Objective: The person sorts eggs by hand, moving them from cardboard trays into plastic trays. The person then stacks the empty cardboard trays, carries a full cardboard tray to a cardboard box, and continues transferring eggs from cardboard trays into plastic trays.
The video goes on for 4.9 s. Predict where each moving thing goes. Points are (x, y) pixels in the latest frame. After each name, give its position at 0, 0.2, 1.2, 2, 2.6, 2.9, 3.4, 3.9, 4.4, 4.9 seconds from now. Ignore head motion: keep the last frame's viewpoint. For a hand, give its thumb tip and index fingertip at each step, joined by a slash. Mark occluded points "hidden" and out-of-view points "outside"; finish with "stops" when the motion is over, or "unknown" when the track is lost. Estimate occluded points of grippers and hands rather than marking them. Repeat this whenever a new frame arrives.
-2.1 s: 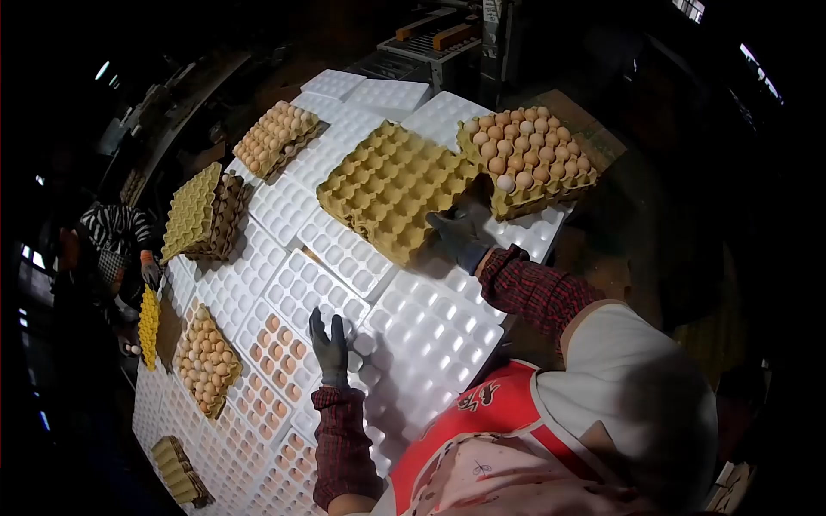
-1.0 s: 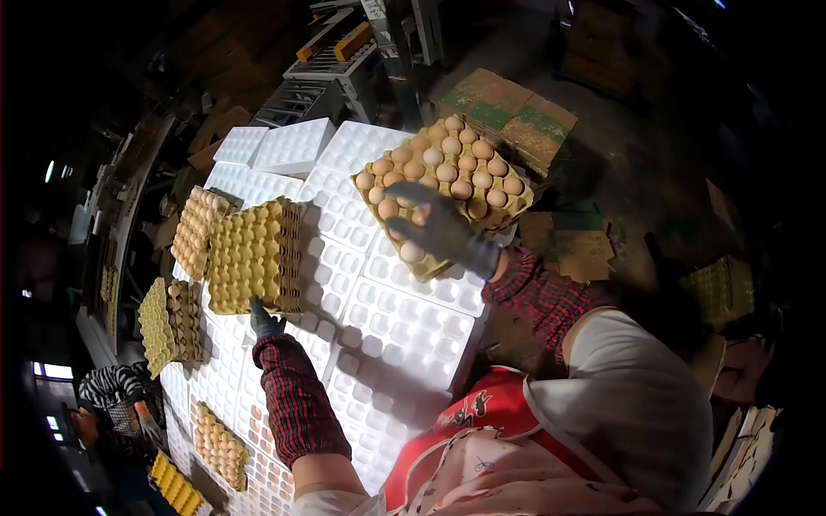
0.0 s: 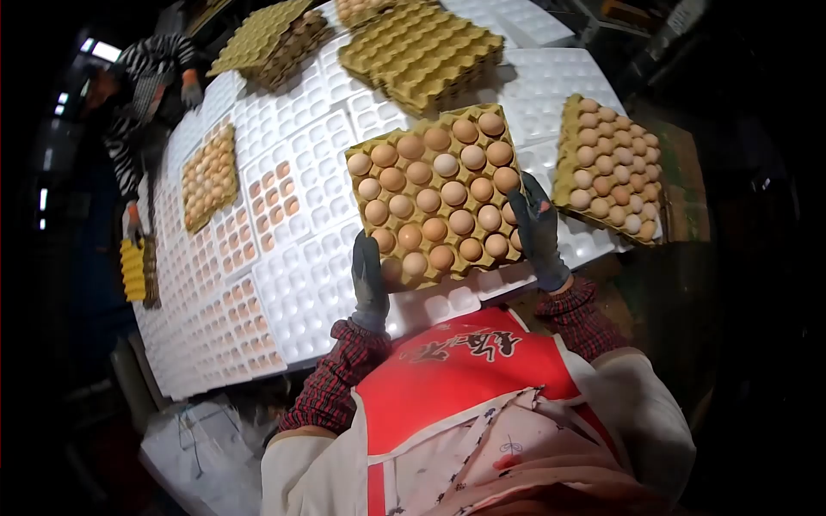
yellow cardboard egg tray: (436, 196) (377, 228) stops
pale cream egg: (445, 164) (369, 200) hidden hidden (370, 199) stops
brown egg: (438, 138) (359, 182) stops
brown egg: (465, 130) (378, 170) stops
brown egg: (490, 124) (396, 156) stops
left hand: (369, 241)/(376, 226) (322, 274)/(331, 265) (288, 283)/(291, 263) (279, 310)/(278, 300) (296, 355)/(285, 341) (265, 331)/(257, 320) (377, 297)/(371, 278) (378, 260)/(371, 240) (348, 251)/(338, 236) (282, 315)/(276, 300)
right hand: (515, 191)/(518, 174) (417, 209)/(425, 193) (332, 250)/(333, 236) (337, 242)/(333, 233) (309, 346)/(304, 337) (295, 341)/(282, 327) (405, 278)/(396, 268) (384, 253)/(380, 235) (369, 233)/(366, 211) (294, 303)/(284, 292)

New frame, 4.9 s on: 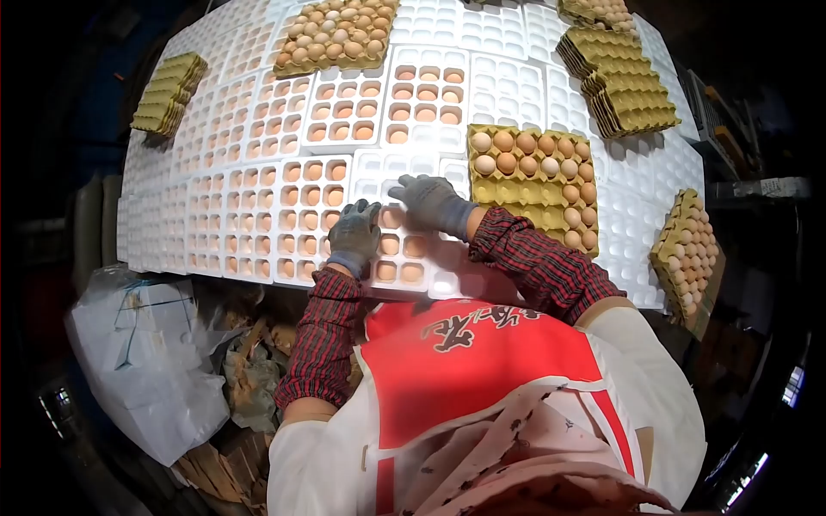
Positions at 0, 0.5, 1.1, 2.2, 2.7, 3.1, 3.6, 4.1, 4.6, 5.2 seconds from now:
left hand: (379, 225)/(379, 203) (436, 178)/(431, 152) (518, 170)/(514, 152) (378, 168)/(383, 151) (428, 120)/(435, 105) (426, 123)/(433, 106) (568, 254)/(572, 232) (588, 235)/(588, 218) (587, 199)/(583, 187) (585, 203)/(582, 188)
right hand: (411, 219)/(399, 199) (523, 172)/(522, 159) (526, 142)/(522, 128) (506, 136)/(507, 128) (437, 153)/(436, 131) (468, 101)/(478, 85) (594, 250)/(595, 234) (595, 230)/(594, 212) (590, 215)/(590, 212) (590, 197)/(590, 183)

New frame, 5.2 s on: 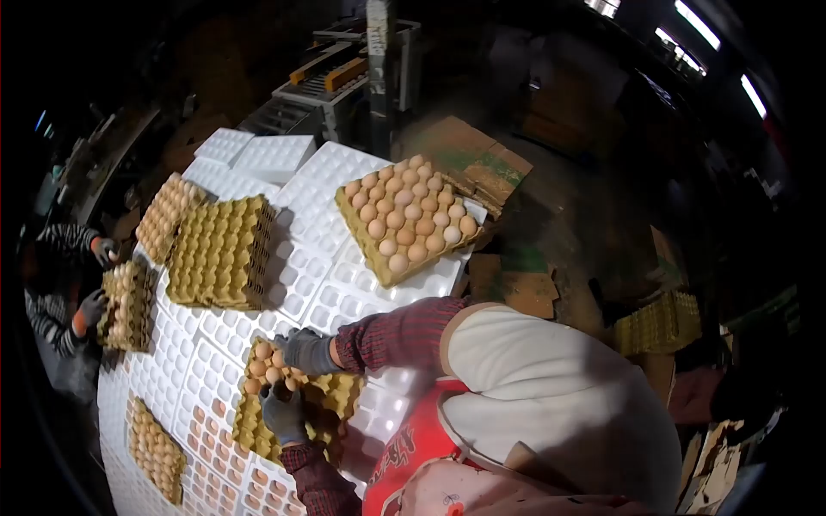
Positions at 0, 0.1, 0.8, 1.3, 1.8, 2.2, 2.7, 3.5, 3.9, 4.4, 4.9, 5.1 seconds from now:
yellow cardboard egg tray: (294, 400) (294, 400) (294, 400) (294, 400) (294, 400) (294, 400) (294, 400) (294, 400) (294, 400) (294, 400) (273, 387) (201, 254)
brown egg: (262, 350) (262, 350) (262, 350) (262, 350) (262, 350) (262, 350) (262, 350) hidden hidden (248, 367) hidden hidden
left hand: (297, 385)/(285, 382) (281, 407)/(270, 405) outside/(326, 515) (269, 465)/(260, 460) (225, 403)/(222, 391) (234, 409)/(224, 396) (269, 397)/(256, 389) (215, 384)/(211, 382) (219, 384)/(214, 378) (247, 371)/(232, 362) (195, 420)/(189, 411) (233, 448)/(223, 440)
right hand: (302, 362)/(292, 353) (299, 370)/(283, 360) (322, 491)/(320, 490) (309, 495)/(292, 492) (278, 385)/(262, 377) (284, 367)/(269, 364) (270, 377)/(251, 365) (234, 373)/(226, 364) (186, 363)/(181, 352) (296, 363)/(286, 336) (286, 331)/(281, 307) (242, 239)/(242, 217)

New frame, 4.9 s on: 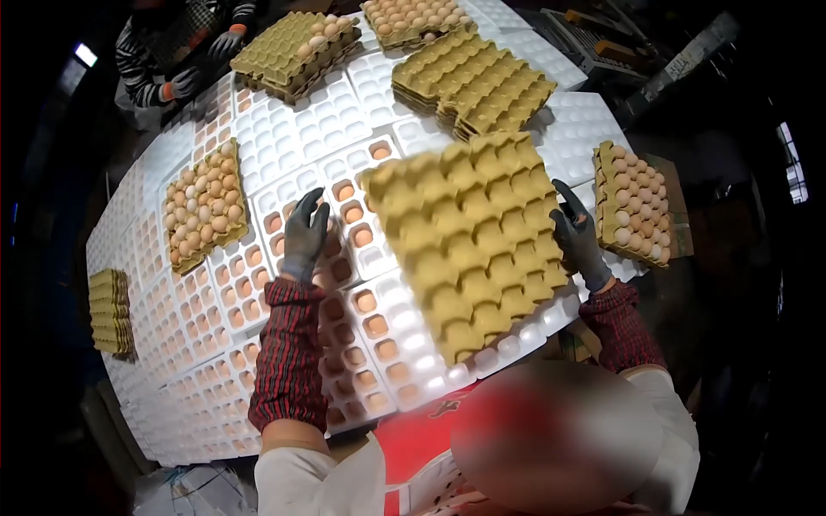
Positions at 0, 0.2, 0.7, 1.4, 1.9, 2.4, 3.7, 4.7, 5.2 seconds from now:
yellow cardboard egg tray: (467, 241) (494, 73) (477, 77) stops
yellow cardboard egg tray: (635, 203) (635, 203) (635, 203) (625, 202) (618, 214) (470, 257) (469, 250) stops
left hand: (325, 204)/(320, 191) (358, 267)/(349, 250) (429, 321)/(423, 304) (642, 253)/(642, 252) (622, 255)/(607, 236) (431, 280)/(417, 257) (415, 280)/(413, 266) (276, 180)/(272, 175) (361, 219)/(359, 205)
right hand: (554, 211)/(553, 187) (557, 104)/(563, 89) (512, 109)/(515, 99) (633, 158)/(631, 154) (655, 163)/(647, 165) (521, 235)/(530, 243) (447, 266)/(441, 258) (299, 195)/(299, 174) (457, 326)/(452, 310)

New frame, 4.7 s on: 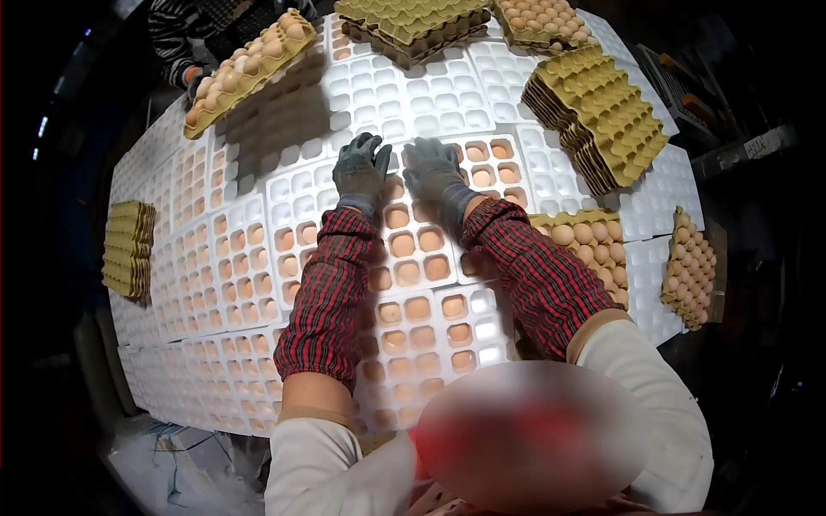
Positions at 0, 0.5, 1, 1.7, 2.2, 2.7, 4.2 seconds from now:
left hand: (388, 147)/(380, 140) (491, 224)/(488, 206) (546, 275)/(547, 250) (514, 239)/(509, 231) (287, 220)/(271, 212) (245, 205)/(240, 196) (597, 352)/(602, 329)
right hand: (404, 171)/(408, 148) (549, 354)/(551, 338) (594, 339)/(601, 319) (576, 290)/(570, 272) (551, 315)/(553, 291) (315, 249)/(322, 223) (618, 341)/(617, 322)

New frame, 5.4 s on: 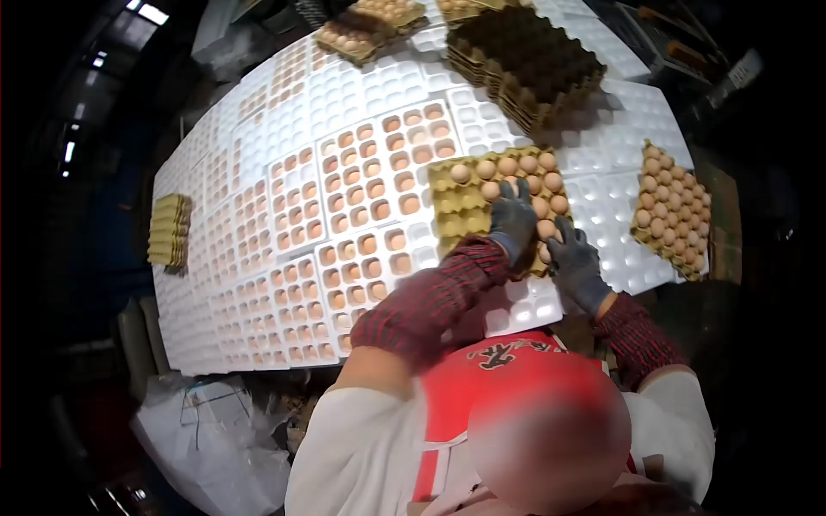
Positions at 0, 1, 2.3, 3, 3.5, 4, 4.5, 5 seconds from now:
left hand: (529, 233)/(523, 206) (300, 171)/(297, 163) (535, 208)/(529, 190) (495, 188)/(492, 180) (489, 249)/(479, 223) (448, 342)/(443, 320) (440, 303)/(435, 284) (512, 219)/(511, 195)
right hand: (555, 263)/(550, 244) (416, 245)/(412, 230) (572, 218)/(575, 198) (557, 189)/(556, 170) (542, 302)/(533, 293) (461, 326)/(454, 308) (500, 318)/(485, 304) (547, 198)/(539, 177)

